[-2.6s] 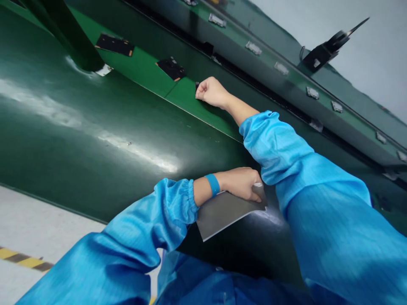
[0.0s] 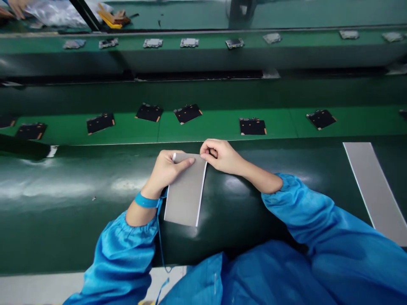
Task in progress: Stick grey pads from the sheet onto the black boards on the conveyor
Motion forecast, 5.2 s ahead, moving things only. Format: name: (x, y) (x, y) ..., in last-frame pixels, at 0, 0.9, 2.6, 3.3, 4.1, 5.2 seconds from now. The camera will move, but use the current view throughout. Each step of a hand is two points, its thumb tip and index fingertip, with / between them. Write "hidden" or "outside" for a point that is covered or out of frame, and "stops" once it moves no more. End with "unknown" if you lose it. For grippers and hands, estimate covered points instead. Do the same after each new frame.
left hand: (197, 160)/(187, 167) (198, 162)/(190, 167) (200, 165)/(194, 160) stops
right hand: (203, 156)/(205, 159) (203, 130)/(206, 119) (190, 111)/(182, 102) (200, 111)/(194, 103) (188, 107)/(186, 104) (189, 130)/(188, 130)

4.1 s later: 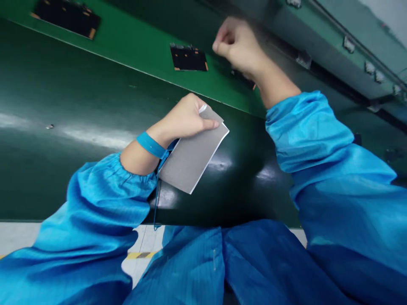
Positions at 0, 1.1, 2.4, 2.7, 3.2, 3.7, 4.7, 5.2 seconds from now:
right hand: (216, 51)/(217, 45) (206, 83)/(207, 81) (231, 92)/(230, 95) (236, 94)/(235, 96) (237, 97)/(248, 92) (220, 115)/(223, 117) (207, 84)/(213, 69) (200, 86)/(202, 69)

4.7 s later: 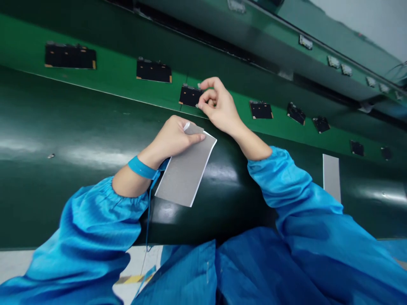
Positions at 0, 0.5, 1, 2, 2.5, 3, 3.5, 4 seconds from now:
right hand: (194, 106)/(198, 93) (190, 107)/(190, 92) (200, 111)/(202, 96) (181, 95)/(189, 93) (190, 97)/(198, 96) (205, 100)/(210, 99) (200, 118)/(210, 119) (203, 129)/(208, 130)

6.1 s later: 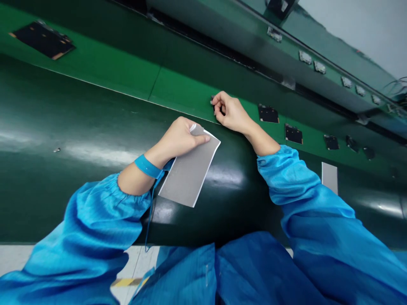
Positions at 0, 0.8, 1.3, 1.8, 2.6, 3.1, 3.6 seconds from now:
grey pad sheet with white edges: (189, 168) (192, 173) (189, 173) (189, 181) (195, 177) stops
left hand: (210, 138)/(195, 142) (210, 143)/(199, 147) (208, 142)/(196, 145) (209, 147)/(207, 139) (211, 140)/(211, 136) (209, 141)/(208, 140) (209, 142)/(207, 138)
right hand: (214, 114)/(211, 106) (223, 111)/(234, 104) (157, 87)/(170, 90) (74, 61)/(72, 55) (103, 70)/(95, 64) (119, 74)/(113, 71) (132, 84)/(129, 75)

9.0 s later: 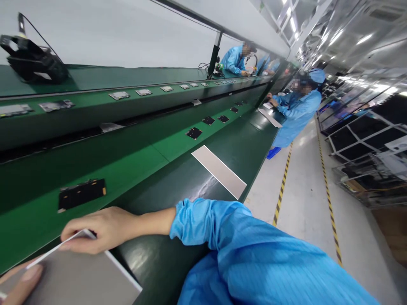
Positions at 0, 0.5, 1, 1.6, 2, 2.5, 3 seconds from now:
grey pad sheet with white edges: (76, 278) (86, 297) outside outside outside outside outside
right hand: (60, 252)/(66, 245) (73, 253)/(80, 251) (73, 260)/(85, 254) (79, 258)/(89, 253) (75, 261)/(88, 254) (70, 260)/(82, 253) (68, 262)/(73, 261)

